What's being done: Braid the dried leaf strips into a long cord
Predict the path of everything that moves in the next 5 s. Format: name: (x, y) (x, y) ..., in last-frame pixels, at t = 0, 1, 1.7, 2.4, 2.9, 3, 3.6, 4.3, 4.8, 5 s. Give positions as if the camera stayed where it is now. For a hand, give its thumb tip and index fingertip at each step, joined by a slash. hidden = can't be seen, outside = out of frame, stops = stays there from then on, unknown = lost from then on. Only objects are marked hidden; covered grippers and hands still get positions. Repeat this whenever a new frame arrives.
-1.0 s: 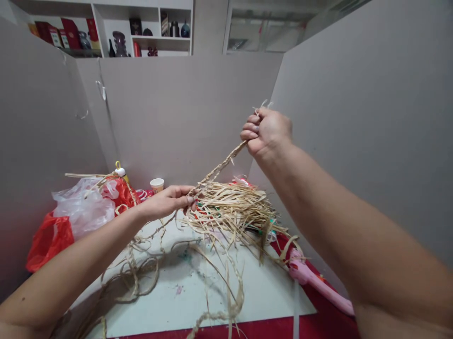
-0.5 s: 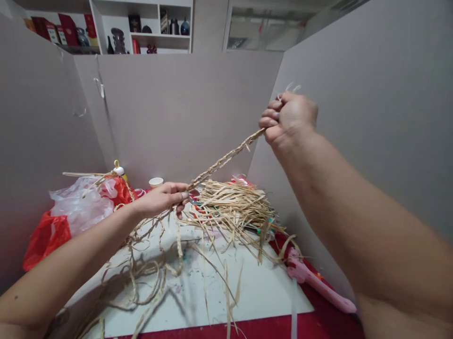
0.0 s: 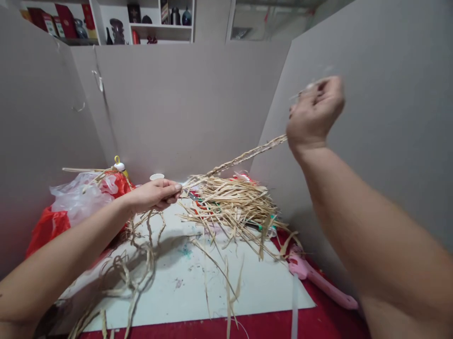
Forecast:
braided dried leaf cord: (216, 170) (204, 178) (189, 184) (200, 182) (192, 170) (185, 171) (195, 193) (183, 176) (171, 192) (173, 192)
left hand: (184, 187)/(177, 198) (188, 190)/(184, 201) (191, 196)/(187, 202) (179, 181)/(180, 188) (189, 191)/(184, 199) (186, 194)/(182, 200) (180, 185)/(181, 191) (176, 209)/(178, 209) (162, 212)/(164, 210) (159, 215)/(167, 210)

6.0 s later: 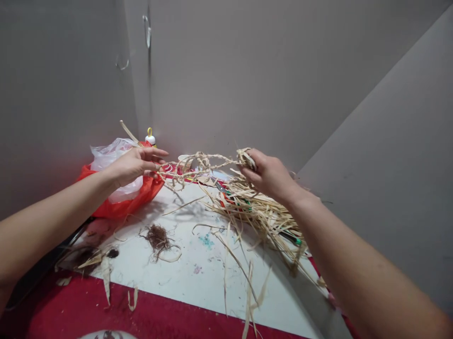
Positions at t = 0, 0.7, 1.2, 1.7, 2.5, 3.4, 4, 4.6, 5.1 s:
braided dried leaf cord: (226, 160) (259, 143) (267, 139) (277, 133) (243, 140) (237, 194) (250, 163) (225, 192) (244, 190)
left hand: (162, 169)/(169, 156) (87, 126)/(85, 112) (186, 148)/(178, 118) (209, 163)/(213, 157) (242, 174)/(245, 170) (207, 154)/(200, 165) (221, 184)/(220, 194) (208, 183)/(202, 188) (210, 180)/(214, 187)
right hand: (241, 167)/(245, 169) (282, 154)/(288, 155) (267, 151)/(270, 150) (274, 146)/(280, 148) (243, 153)/(249, 161) (240, 207)/(246, 215) (263, 140)/(241, 144) (220, 203)/(227, 202) (260, 195)/(263, 208)

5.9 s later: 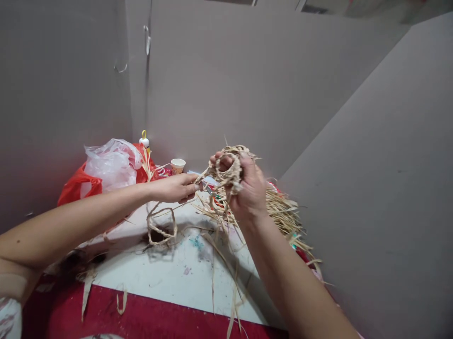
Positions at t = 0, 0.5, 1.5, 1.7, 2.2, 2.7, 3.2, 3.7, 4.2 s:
braided dried leaf cord: (228, 169) (204, 173) (234, 166) (211, 163) (214, 199) (228, 190) (249, 164) (259, 161) (257, 164)
left hand: (205, 188)/(205, 193) (197, 200)/(197, 202) (208, 204)/(201, 209) (205, 203)/(198, 211) (196, 190)/(187, 198) (190, 182)/(189, 183) (186, 165)/(192, 174) (191, 179)/(199, 181) (193, 180)/(199, 184)
right hand: (242, 152)/(229, 156) (194, 180)/(197, 178) (252, 147)/(245, 149) (201, 164)/(204, 169) (216, 186)/(215, 199) (238, 187)/(225, 185) (267, 159)/(275, 171) (279, 156)/(287, 163) (273, 159)/(278, 169)

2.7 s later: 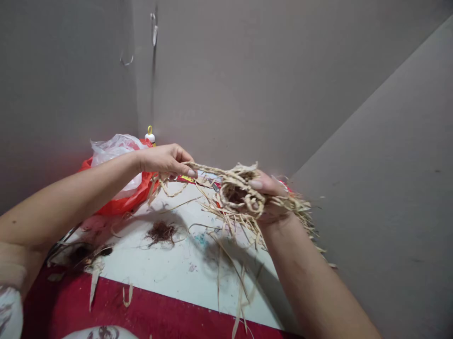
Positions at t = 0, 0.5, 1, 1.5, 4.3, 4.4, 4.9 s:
braided dried leaf cord: (237, 186) (262, 159) (273, 156) (271, 159) (209, 166) (231, 170) (218, 177)
left hand: (197, 177)/(195, 179) (193, 159)/(199, 170) (198, 174)/(206, 177) (199, 175)/(206, 180) (186, 122)/(188, 126) (201, 133)/(201, 139) (214, 169)/(214, 179)
right hand: (249, 183)/(234, 181) (283, 153)/(291, 166) (296, 150)/(305, 158) (289, 153)/(294, 165) (284, 163)/(285, 167) (281, 154)/(279, 157) (222, 180)/(212, 181)

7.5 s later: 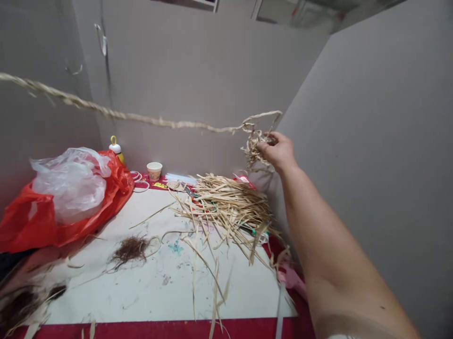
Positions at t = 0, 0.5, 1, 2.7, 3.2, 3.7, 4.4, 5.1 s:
braided dried leaf cord: (244, 130) (248, 165) (232, 156) (144, 165) (138, 206) (132, 213) (156, 239) (165, 249)
right hand: (258, 145)/(261, 135) (261, 158)/(260, 162) (243, 136)/(239, 124) (245, 166)/(250, 167) (159, 173)/(152, 155) (208, 171)/(205, 165) (152, 208)/(152, 213) (156, 227)/(154, 231)

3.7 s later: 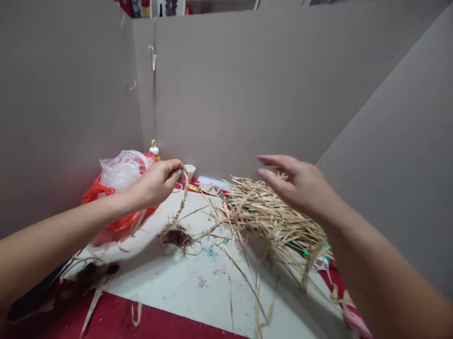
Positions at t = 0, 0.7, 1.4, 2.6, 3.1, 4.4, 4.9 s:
braided dried leaf cord: (178, 209) (197, 238) (207, 249) (200, 189) (206, 183) (229, 231) (231, 237)
clump of brown corn silk: (177, 237) (177, 237) (177, 237) (178, 258) (110, 257) hidden hidden
left hand: (184, 172)/(186, 181) (189, 202)/(188, 207) (194, 224)/(191, 230) (175, 171)/(174, 172) (186, 167)/(186, 171) (210, 197)/(208, 195) (206, 188)/(205, 194)
right hand: (256, 175)/(252, 168) (193, 207)/(192, 212) (197, 226)/(194, 229) (186, 258)/(185, 261) (121, 269)/(122, 268) (212, 188)/(212, 190) (208, 196)/(201, 194)

